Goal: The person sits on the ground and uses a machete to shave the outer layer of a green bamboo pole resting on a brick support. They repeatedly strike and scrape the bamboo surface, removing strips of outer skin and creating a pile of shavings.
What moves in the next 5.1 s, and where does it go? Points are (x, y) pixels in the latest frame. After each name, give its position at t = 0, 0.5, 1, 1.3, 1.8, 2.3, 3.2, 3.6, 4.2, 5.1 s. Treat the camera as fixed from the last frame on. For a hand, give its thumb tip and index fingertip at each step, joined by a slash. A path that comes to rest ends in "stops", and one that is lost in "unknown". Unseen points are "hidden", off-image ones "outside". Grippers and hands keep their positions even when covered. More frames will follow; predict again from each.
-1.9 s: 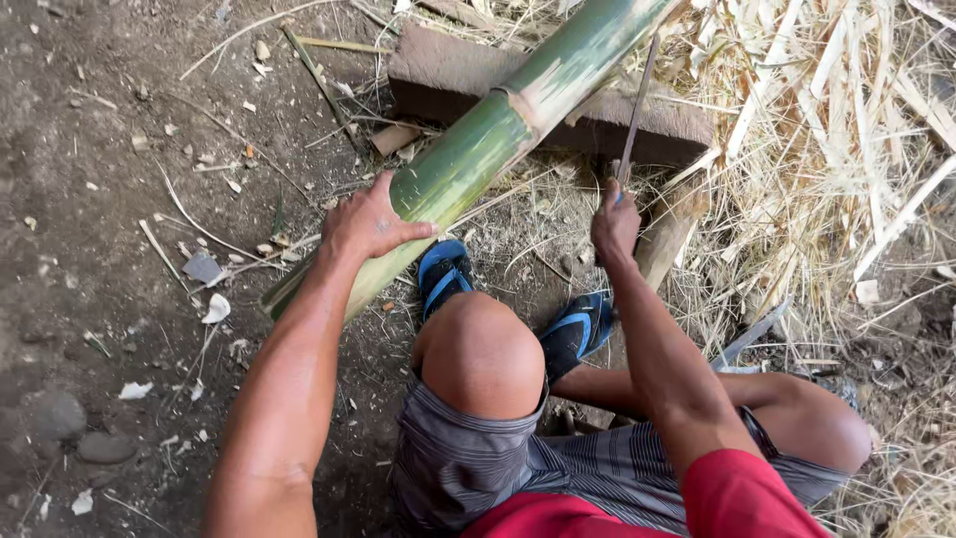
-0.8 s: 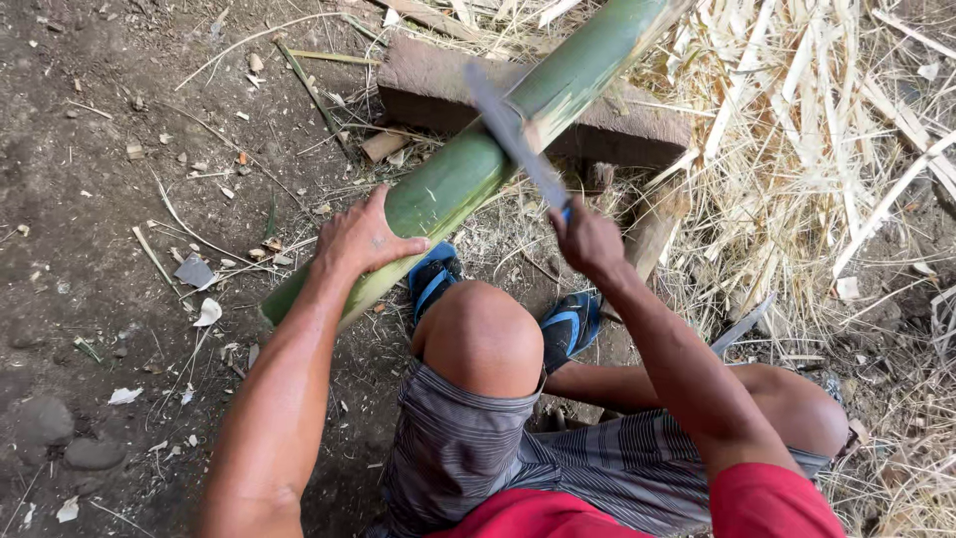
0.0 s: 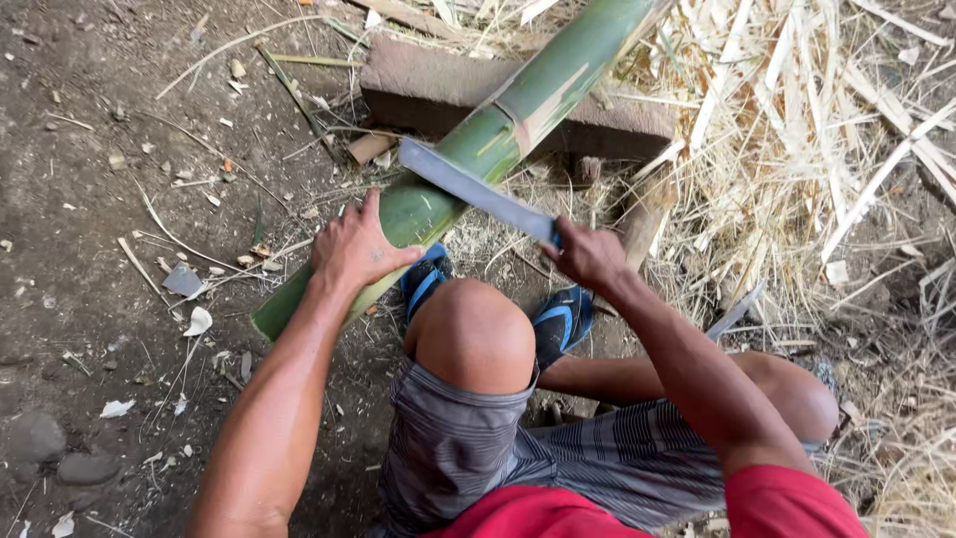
machete with blue handle: (485, 197) (502, 178) (468, 218) (524, 162) (558, 148) (632, 117) (508, 174) (492, 194) (592, 132) (542, 157)
left hand: (421, 255)/(371, 182) (422, 257)/(373, 185) (428, 256)/(374, 181) (430, 254)/(375, 180) (430, 255)/(374, 182) (425, 249)/(384, 186) (431, 251)/(383, 178) (432, 248)/(385, 176) (435, 252)/(386, 181) (442, 253)/(392, 179)
right hand: (554, 222)/(568, 223) (563, 227)/(582, 225) (541, 253)/(567, 252) (567, 219)/(585, 222) (582, 211)/(596, 215) (627, 187)/(636, 197) (567, 217)/(583, 222) (552, 231)/(574, 231) (604, 192)/(615, 204) (581, 222)/(595, 222)

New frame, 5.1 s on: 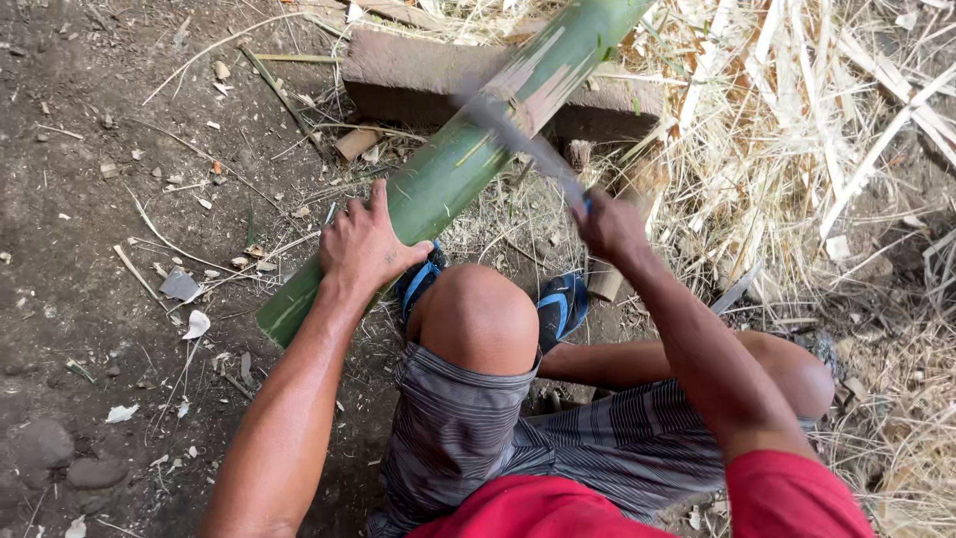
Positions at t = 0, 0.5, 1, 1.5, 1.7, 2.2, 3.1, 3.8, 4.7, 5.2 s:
green bamboo pole: (460, 158) (464, 156) (457, 159) (469, 156) (485, 148) (456, 125) (479, 154) (407, 205) (335, 248) (341, 241)
machete with blue handle: (527, 146) (552, 125) (571, 95) (510, 140) (551, 125) (619, 143) (619, 143) (613, 142) (342, 205) (429, 77)
left hand: (429, 249)/(375, 176) (429, 251)/(374, 178) (433, 252)/(375, 179) (434, 251)/(379, 178) (475, 206)/(431, 129) (533, 132)/(519, 21) (443, 234)/(413, 158) (332, 258)/(349, 281) (353, 296)/(293, 227) (363, 286)/(300, 213)
right hand: (570, 210)/(584, 210) (585, 178)/(594, 205) (596, 166)/(601, 188) (562, 192)/(581, 200) (555, 205)/(580, 206) (588, 202)/(589, 220) (581, 207)/(585, 224) (570, 213)/(586, 221) (452, 190)/(449, 178) (489, 146)/(502, 148)

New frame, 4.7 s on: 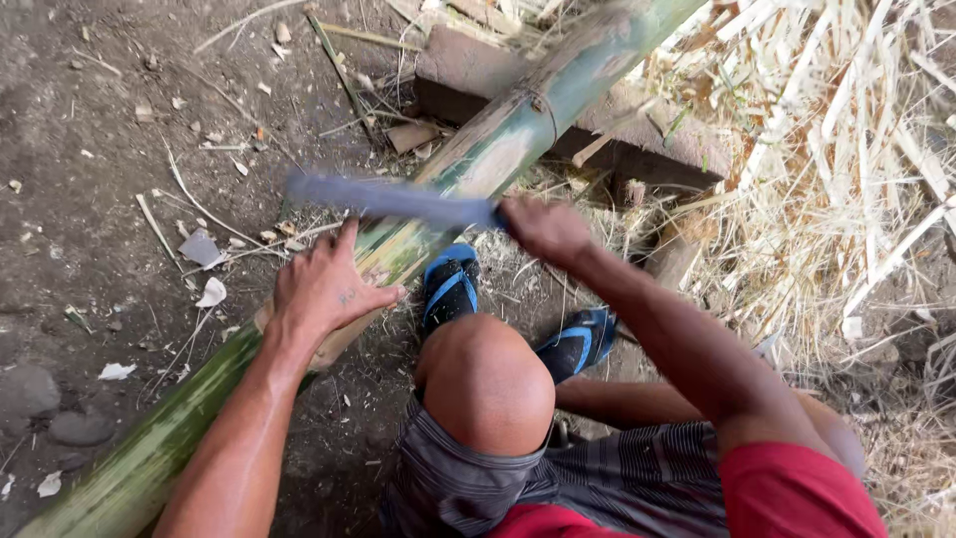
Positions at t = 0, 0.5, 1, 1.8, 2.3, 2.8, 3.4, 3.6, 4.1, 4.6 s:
green bamboo pole: (391, 247) (397, 240) (394, 238) (401, 237) (393, 244) (384, 244) (390, 240) (388, 243) (378, 246) (372, 243)
machete with blue handle: (403, 203) (513, 91) (492, 118) (554, 80) (499, 146) (497, 158) (533, 141) (713, 116) (552, 154) (566, 133)
left hand: (400, 298)/(353, 216) (412, 289)/(361, 203) (456, 245)/(395, 174) (463, 259)/(397, 181) (463, 253)/(397, 175) (460, 247)/(396, 173) (463, 253)/(399, 176) (460, 253)/(400, 179) (431, 248)/(387, 171) (434, 242)/(389, 170)
right hand: (517, 210)/(514, 196) (557, 171)/(568, 175) (563, 182)/(576, 184) (583, 163)/(600, 167) (577, 180)/(585, 174) (580, 192)/(587, 191) (612, 191)/(625, 190) (652, 181)/(667, 194) (583, 227)/(602, 225) (585, 212)/(598, 218)

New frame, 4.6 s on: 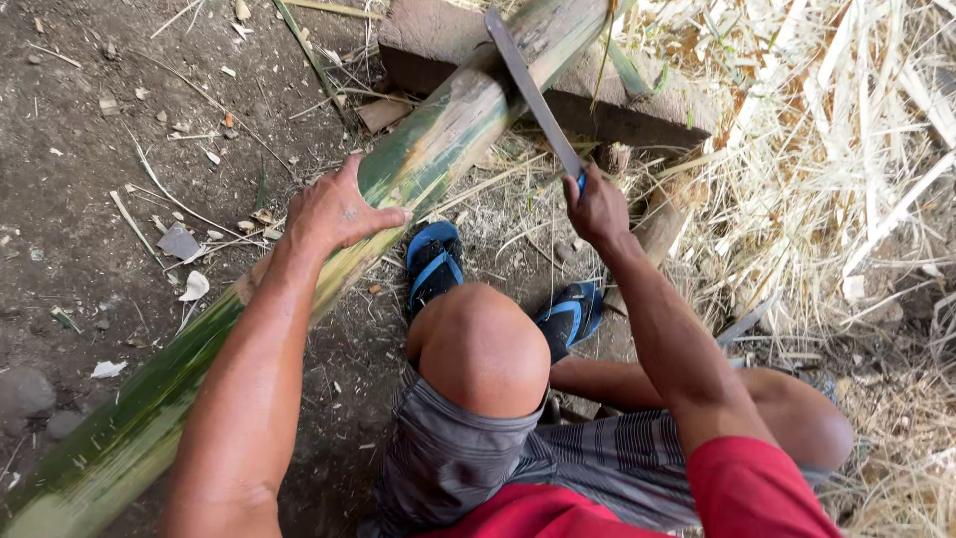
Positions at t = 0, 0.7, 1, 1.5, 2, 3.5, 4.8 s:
green bamboo pole: (344, 232) (348, 245) (352, 242) (351, 244) (353, 248) (347, 213) (345, 217)
machete with blue handle: (538, 105) (552, 104) (477, 184) (505, 144) (599, 94) (598, 119) (634, 91)
left hand: (407, 226)/(356, 155) (407, 243)/(363, 160) (405, 242)/(366, 168) (411, 254)/(363, 171) (418, 258)/(370, 175) (415, 221)/(372, 147) (417, 226)/(365, 145)
right hand: (562, 186)/(577, 192) (572, 175)/(588, 189) (558, 209)/(576, 209) (570, 200)/(584, 203) (605, 162)/(616, 183) (618, 196)/(634, 201) (614, 153)/(613, 175)

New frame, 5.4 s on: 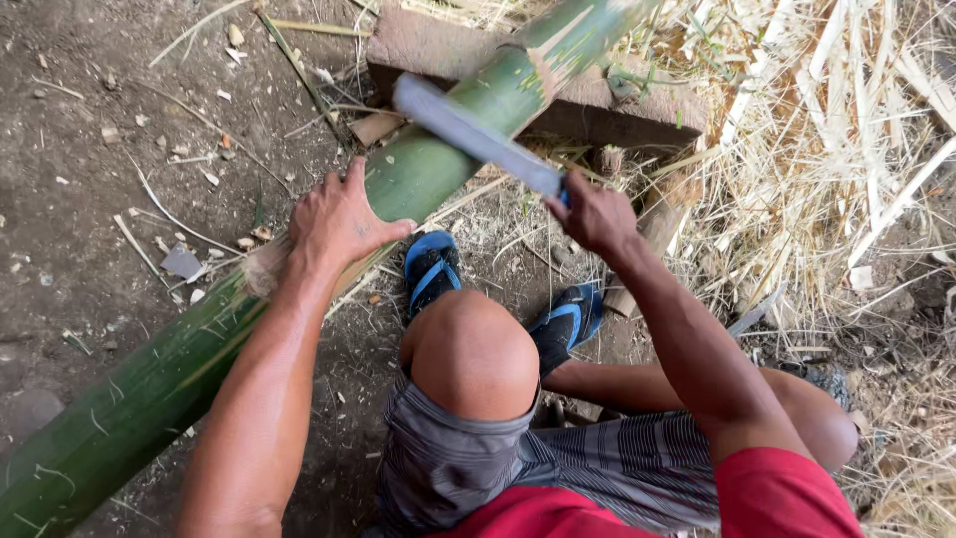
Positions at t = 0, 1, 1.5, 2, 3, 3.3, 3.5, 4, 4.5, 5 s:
green bamboo pole: (336, 232) (339, 245) (345, 248) (351, 252) (329, 233) (325, 236) (331, 235) (325, 231) (327, 238) (334, 236)
machete with blue handle: (485, 143) (554, 117) (501, 158) (499, 188) (565, 103) (551, 99) (467, 172) (512, 121) (578, 87) (553, 97)
left hand: (407, 232)/(352, 157) (420, 246)/(370, 161) (424, 251)/(372, 164) (431, 252)/(378, 167) (400, 230)/(360, 149) (400, 227)/(364, 151) (401, 227)/(360, 146) (401, 223)/(355, 146) (402, 222)/(362, 148) (415, 232)/(362, 145)
right hand: (569, 176)/(581, 188) (593, 198)/(606, 207) (574, 217)/(590, 218) (574, 224)/(595, 225) (578, 189)/(588, 191) (564, 189)/(583, 193) (560, 198)/(578, 200) (560, 188)/(575, 189) (587, 159)/(595, 177) (579, 180)/(585, 193)

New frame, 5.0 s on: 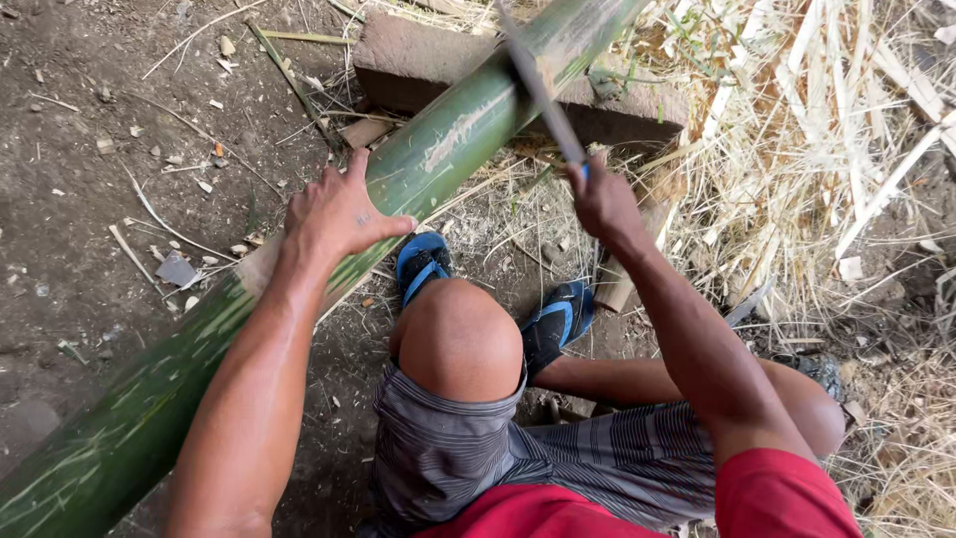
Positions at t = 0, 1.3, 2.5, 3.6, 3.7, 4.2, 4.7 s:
green bamboo pole: (329, 239) (318, 235) (299, 235) (309, 249) (297, 254) (309, 263) (313, 260)
machete with blue handle: (544, 97) (523, 127) (470, 155) (424, 210) (514, 119) (547, 109) (575, 86)
left hand: (408, 233)/(355, 149) (365, 258)/(312, 168) (354, 243)/(308, 165) (370, 248)/(319, 166) (368, 249)/(317, 164) (379, 257)/(323, 170) (387, 262)/(327, 175)
right hand: (572, 178)/(580, 192) (549, 198)/(568, 197) (518, 212)/(532, 214) (503, 248)/(527, 237) (548, 182)/(556, 192) (567, 169)/(575, 180) (586, 144)/(596, 177)

